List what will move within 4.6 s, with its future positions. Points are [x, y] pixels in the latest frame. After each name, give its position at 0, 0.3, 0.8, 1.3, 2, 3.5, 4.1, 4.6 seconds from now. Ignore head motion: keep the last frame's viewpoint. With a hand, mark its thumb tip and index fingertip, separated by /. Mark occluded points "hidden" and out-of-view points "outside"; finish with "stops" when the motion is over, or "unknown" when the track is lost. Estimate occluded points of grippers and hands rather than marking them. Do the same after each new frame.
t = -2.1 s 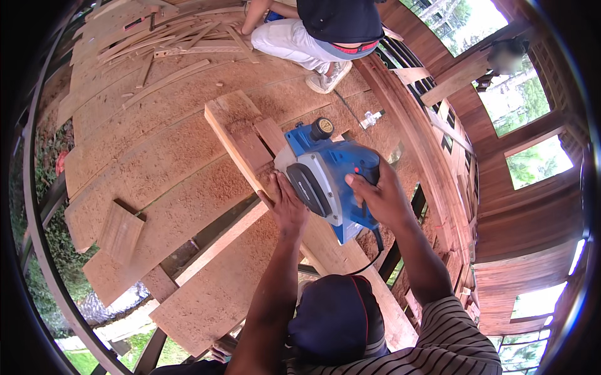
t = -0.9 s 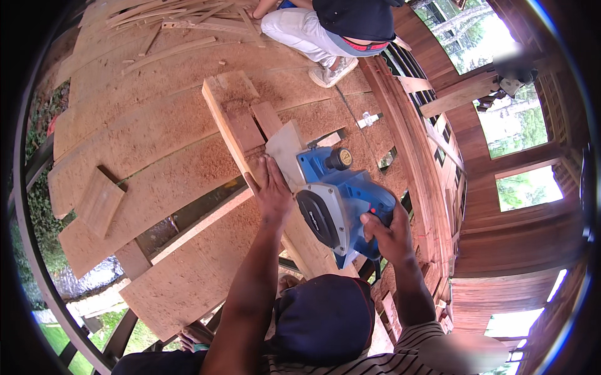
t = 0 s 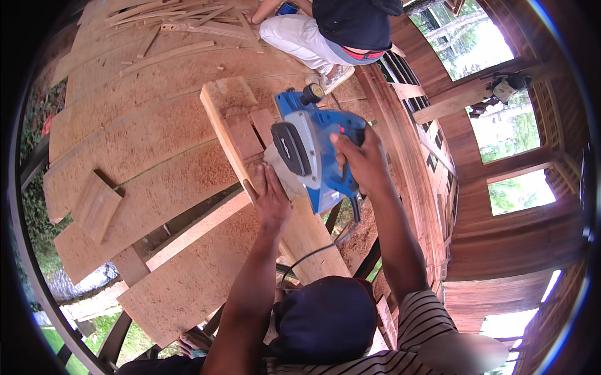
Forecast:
blue electric hand planer: [317, 150] [348, 167] [371, 242] [372, 246] [365, 253] [359, 251] [370, 247] [383, 227]
square light wooden board: [283, 169] [285, 163] [275, 161] [323, 148] [296, 155] [254, 175] [282, 158] [284, 159]
left hand: [288, 198]/[267, 166] [284, 193]/[264, 165] [292, 196]/[260, 156] [327, 173]/[311, 154] [294, 185]/[278, 155] [272, 196]/[259, 182] [293, 186]/[275, 157] [293, 183]/[274, 158]
right hand: [333, 135]/[339, 131] [368, 163]/[370, 168] [382, 259]/[383, 253] [380, 259]/[381, 258] [374, 266]/[375, 266] [371, 264]/[371, 264] [384, 260]/[383, 258] [401, 240]/[400, 232]

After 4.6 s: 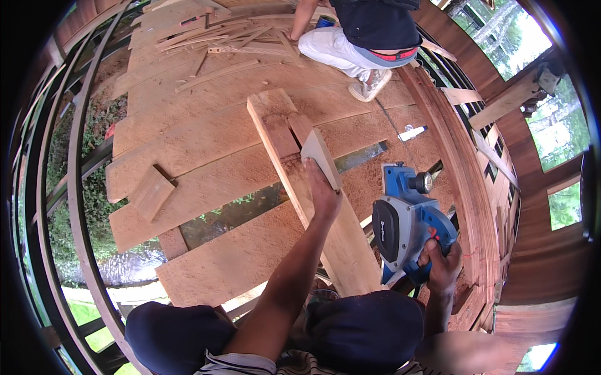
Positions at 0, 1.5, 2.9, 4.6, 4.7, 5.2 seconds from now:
blue electric hand planer: [411, 225] [345, 164] [390, 231] [374, 252] [373, 251] [369, 250]
square light wooden board: [320, 159] [316, 155] [296, 150] [279, 193] [278, 189] [280, 187]
left hand: [331, 183]/[310, 158] [336, 191]/[310, 166] [310, 175]/[291, 155] [259, 198]/[263, 181] stops
right hand: [430, 239]/[431, 231] [362, 155]/[369, 156] [406, 240]/[416, 225] [387, 259]/[395, 241] [385, 257]/[394, 239] [380, 256]/[389, 239]

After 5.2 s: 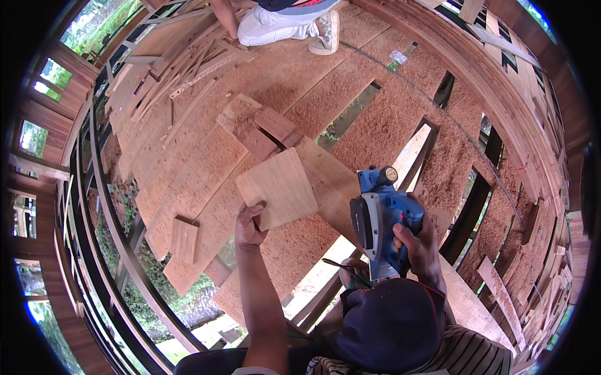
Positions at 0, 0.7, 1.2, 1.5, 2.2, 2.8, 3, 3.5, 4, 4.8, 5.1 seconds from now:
blue electric hand planer: [385, 221] [381, 223] [381, 222] [379, 222] [382, 218] [381, 218] [381, 217] [381, 219] [383, 214] [381, 217] [388, 205]
square light wooden board: [278, 188] [279, 189] [275, 179] [273, 175] [270, 170] [284, 171] [283, 172] [288, 164] [278, 161] [265, 172] [286, 155]
left hand: [259, 208]/[261, 190] [256, 204]/[261, 192] [252, 177]/[253, 165] [250, 162]/[254, 150] [245, 149]/[248, 145] [257, 140]/[253, 149] [259, 143]/[256, 151] [262, 127]/[260, 137] [241, 140]/[242, 141] [298, 183]/[284, 177] [312, 172]/[285, 158]
right hand: [397, 226]/[408, 198] [392, 230]/[402, 199] [394, 229]/[403, 199] [392, 230]/[403, 200] [389, 232]/[401, 200] [389, 235]/[401, 201] [389, 235]/[400, 201] [388, 236]/[399, 203] [385, 238]/[397, 203] [385, 252]/[395, 217] [395, 232]/[404, 215]

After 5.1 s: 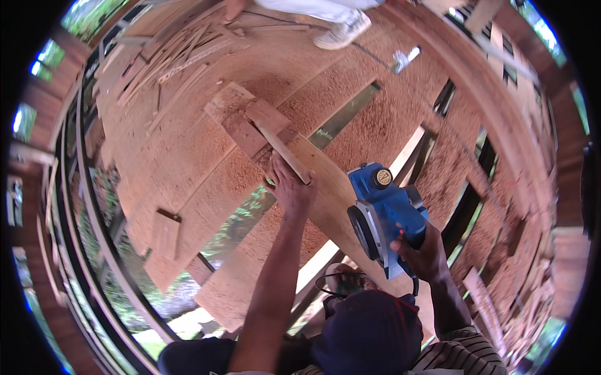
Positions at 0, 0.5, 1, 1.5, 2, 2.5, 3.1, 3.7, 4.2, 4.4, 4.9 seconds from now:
blue electric hand planer: [386, 216] [381, 198] [340, 200] [310, 178] [335, 152] [347, 199] [311, 171] [358, 154] [348, 203] [335, 192] [308, 166]
square light wooden board: [280, 152] [310, 140] [308, 139] [302, 139] [313, 139] [308, 140] [303, 141] [311, 140] [308, 141] [306, 139] [298, 140]
left hand: [306, 172]/[278, 155] [329, 173]/[291, 149] [325, 171]/[291, 148] [322, 170]/[291, 149] [332, 174]/[292, 147] unknown
right hand: [392, 245]/[401, 227] [409, 209]/[409, 189] [365, 220]/[369, 169] [325, 183]/[332, 134] [350, 147]/[355, 102] [374, 215]/[377, 164] [324, 169]/[327, 124] [381, 152]/[387, 100] [372, 218]/[377, 168] [355, 201]/[360, 151] [316, 159]/[320, 116]

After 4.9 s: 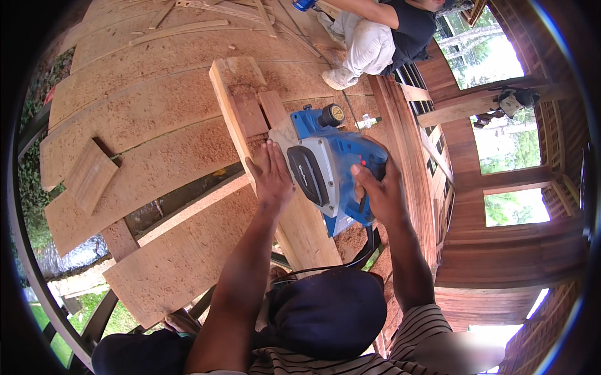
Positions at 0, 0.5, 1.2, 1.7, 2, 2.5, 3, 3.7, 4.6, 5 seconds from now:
blue electric hand planer: [334, 169] [354, 140] [357, 235] [355, 237] [353, 240] [355, 233] [361, 229] [348, 210] [336, 179] [326, 155]
square light wooden board: [281, 141] [288, 147] [286, 136] [313, 140] [293, 142] [279, 156] [281, 145] [286, 144] [285, 140] [276, 140]
left hand: [291, 178]/[274, 144] [287, 180]/[271, 143] [300, 167]/[286, 143] [316, 168]/[299, 145] [296, 167]/[281, 147] [281, 184]/[270, 153] [284, 175]/[274, 141] [302, 168]/[275, 141] [308, 170]/[279, 144] [309, 170]/[282, 143]
right hand: [354, 167]/[362, 141] [378, 138]/[378, 144] [366, 245]/[365, 240] [364, 246]/[361, 242] [363, 248]/[360, 242] [362, 247]/[363, 246] [375, 245]/[373, 242] [367, 221]/[368, 214] [354, 182]/[357, 181] [342, 144]/[347, 147]

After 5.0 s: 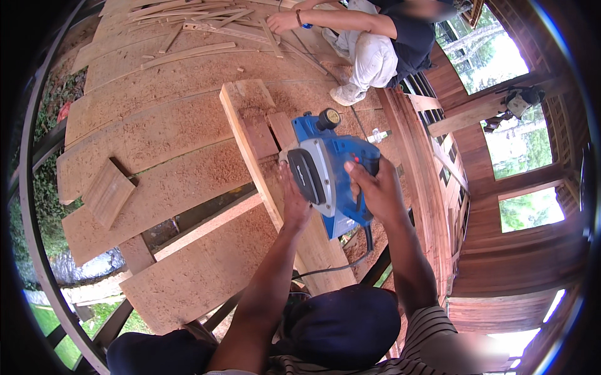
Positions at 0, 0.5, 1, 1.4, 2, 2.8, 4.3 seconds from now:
blue electric hand planer: [332, 173] [375, 172] [388, 233] [370, 237] [332, 239] [322, 240] [322, 239]
square light wooden board: [286, 159] [294, 166] [298, 186] [280, 179] [187, 200] [172, 225] [169, 210]
left hand: [319, 187]/[292, 162] [302, 190]/[284, 162] [308, 208]/[294, 188] [289, 203]/[272, 185] [134, 213]/[176, 188] [118, 248]/[158, 220] [137, 231]/[160, 205]
right hand: [346, 162]/[351, 164] [399, 173]/[397, 177] [403, 241]/[401, 238] [383, 245]/[381, 241] [350, 243]/[347, 239] [346, 235]/[340, 229] [350, 235]/[339, 228]

